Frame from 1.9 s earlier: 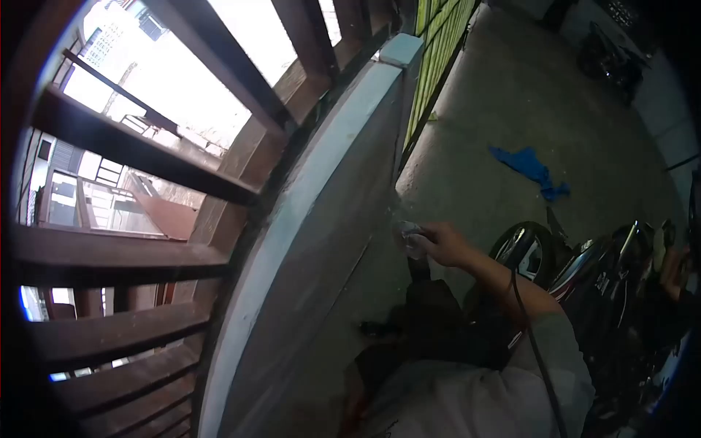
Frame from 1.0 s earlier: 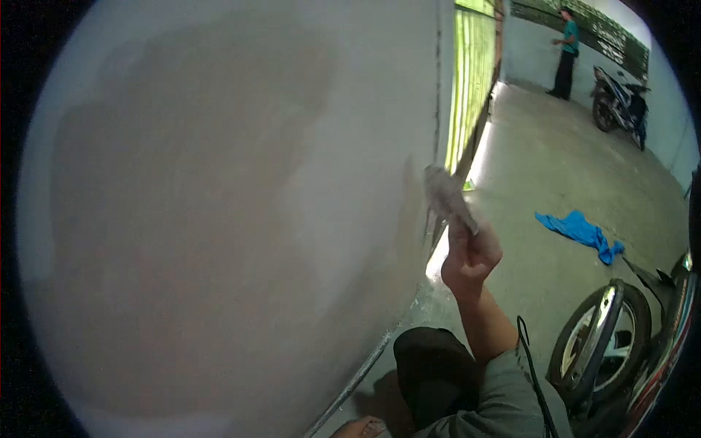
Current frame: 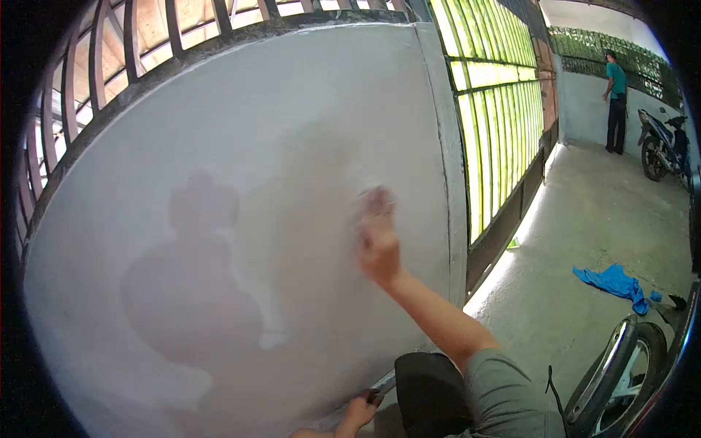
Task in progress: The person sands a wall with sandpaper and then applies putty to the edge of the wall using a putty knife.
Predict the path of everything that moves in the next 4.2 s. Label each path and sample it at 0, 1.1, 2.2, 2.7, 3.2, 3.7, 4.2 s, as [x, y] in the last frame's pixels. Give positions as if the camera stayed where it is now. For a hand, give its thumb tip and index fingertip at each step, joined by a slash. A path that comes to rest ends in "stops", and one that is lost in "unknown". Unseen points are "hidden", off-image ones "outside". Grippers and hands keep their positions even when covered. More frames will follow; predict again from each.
folded gray sandpaper: [373, 206] [301, 267] [396, 260] [370, 241] [429, 254] [428, 278] [433, 262]
left hand: [382, 397]/[374, 394] [389, 417]/[376, 406] [373, 399]/[372, 387] [382, 387]/[383, 380] [380, 399]/[376, 391] [397, 421]/[388, 407] [393, 419]/[385, 414]
right hand: [368, 222]/[368, 194] [319, 273]/[305, 256] [393, 271]/[390, 252] [370, 259]/[361, 239] [421, 265]/[425, 247] [425, 274]/[429, 266] [427, 261]/[434, 251]

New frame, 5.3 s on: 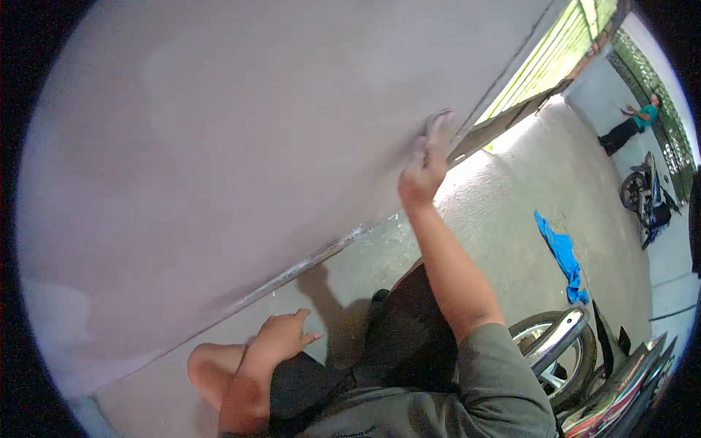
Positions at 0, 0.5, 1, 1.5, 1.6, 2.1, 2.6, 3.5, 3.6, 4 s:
folded gray sandpaper: [436, 128] [451, 116] [425, 125] [418, 112] [366, 150] [342, 154] [333, 167] [379, 139] [363, 149] [370, 144]
left hand: [318, 335]/[304, 316] [322, 336]/[306, 308] [325, 339]/[309, 309] stops
right hand: [421, 137]/[438, 112] [433, 129]/[450, 107] [414, 141]/[429, 112] [380, 156]/[374, 127] [366, 169]/[357, 144] [338, 185]/[326, 165] [336, 184]/[324, 167] [368, 168]/[367, 138] [356, 179]/[350, 151] [369, 169]/[365, 142]

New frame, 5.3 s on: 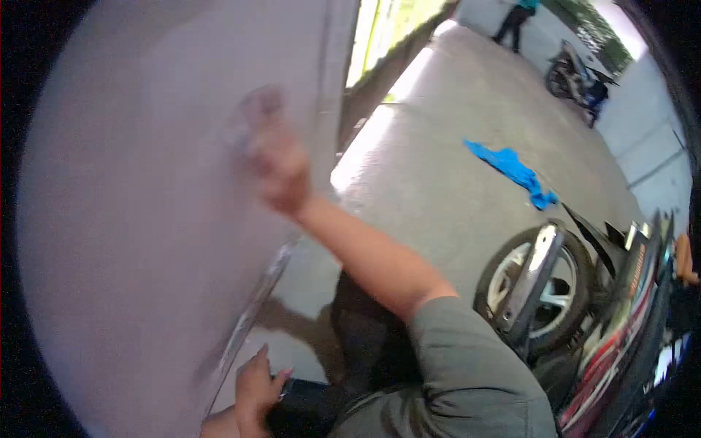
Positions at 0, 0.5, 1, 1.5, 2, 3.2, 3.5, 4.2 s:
folded gray sandpaper: [254, 118] [280, 126] [330, 110] [321, 113] [322, 100] [327, 101] [323, 102] [318, 104]
right hand: [241, 169]/[228, 140] [267, 142]/[280, 102] [326, 102]/[318, 101] [315, 103]/[308, 106] [317, 95]/[320, 87] [321, 95]/[318, 93] [320, 94]/[322, 89] [316, 92]/[319, 86]

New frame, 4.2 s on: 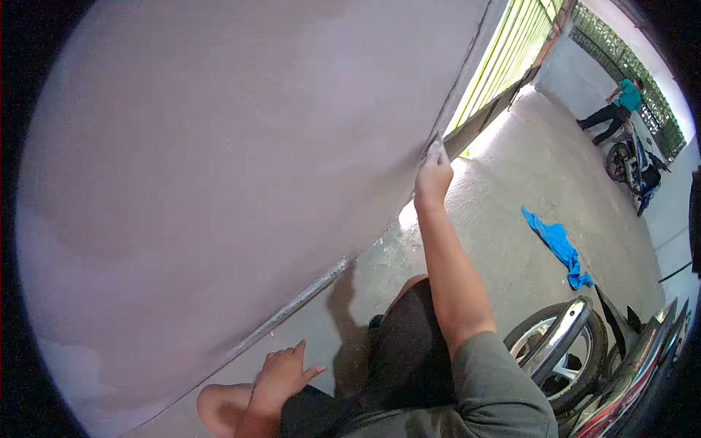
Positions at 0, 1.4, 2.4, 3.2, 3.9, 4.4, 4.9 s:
folded gray sandpaper: [434, 150] [432, 153] [427, 156] [419, 164] [423, 170] [420, 177] [417, 178]
right hand: [437, 140]/[436, 134] [433, 149]/[434, 143] [427, 155]/[428, 150] [423, 159]/[416, 159] [425, 160]/[415, 161] [418, 165]/[411, 164] [418, 165]/[411, 162]

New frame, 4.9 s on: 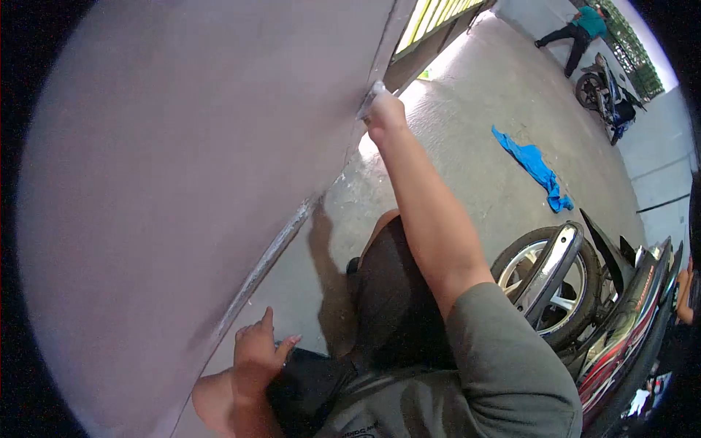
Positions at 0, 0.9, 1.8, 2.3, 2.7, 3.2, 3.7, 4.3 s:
folded gray sandpaper: [371, 99] [381, 87] [370, 103] [364, 110] [366, 114] [363, 122] [370, 111] [376, 72]
left hand: [298, 340]/[266, 312] [297, 341]/[266, 310] [297, 341]/[266, 311] [305, 343]/[275, 313] [310, 344]/[280, 314] [304, 342]/[277, 311] [300, 336]/[275, 308] [295, 339]/[269, 315]
right hand: [370, 83]/[362, 81] [383, 69]/[372, 74] [367, 94]/[363, 92] [366, 105]/[363, 104] [361, 106]/[359, 104] [363, 114]/[360, 112] [372, 100]/[367, 97] [376, 59]/[378, 55]

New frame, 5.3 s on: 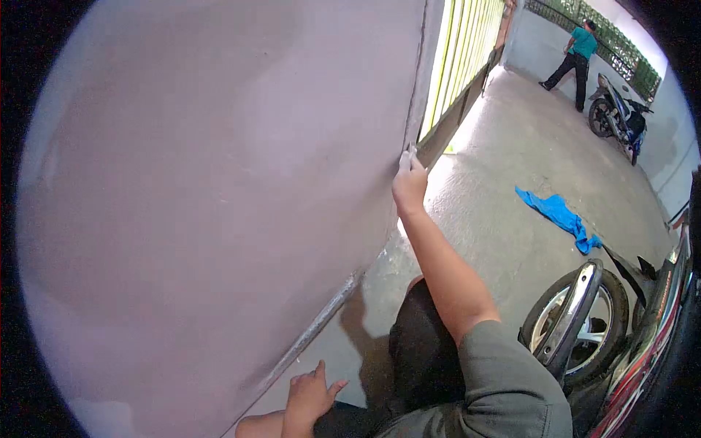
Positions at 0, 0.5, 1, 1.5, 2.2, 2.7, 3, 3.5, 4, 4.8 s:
left hand: [343, 385]/[318, 365] [342, 379]/[316, 361] [344, 382]/[318, 366] [350, 382]/[328, 375] [353, 378]/[330, 365] stops
right hand: [410, 150]/[405, 149] [404, 144]/[396, 138] [403, 147]/[407, 137] [401, 149]/[401, 142] [406, 149]/[403, 143] [413, 146]/[407, 147] [408, 153]/[405, 152] [410, 151]/[407, 148] [408, 160]/[400, 163] [410, 153]/[404, 152]

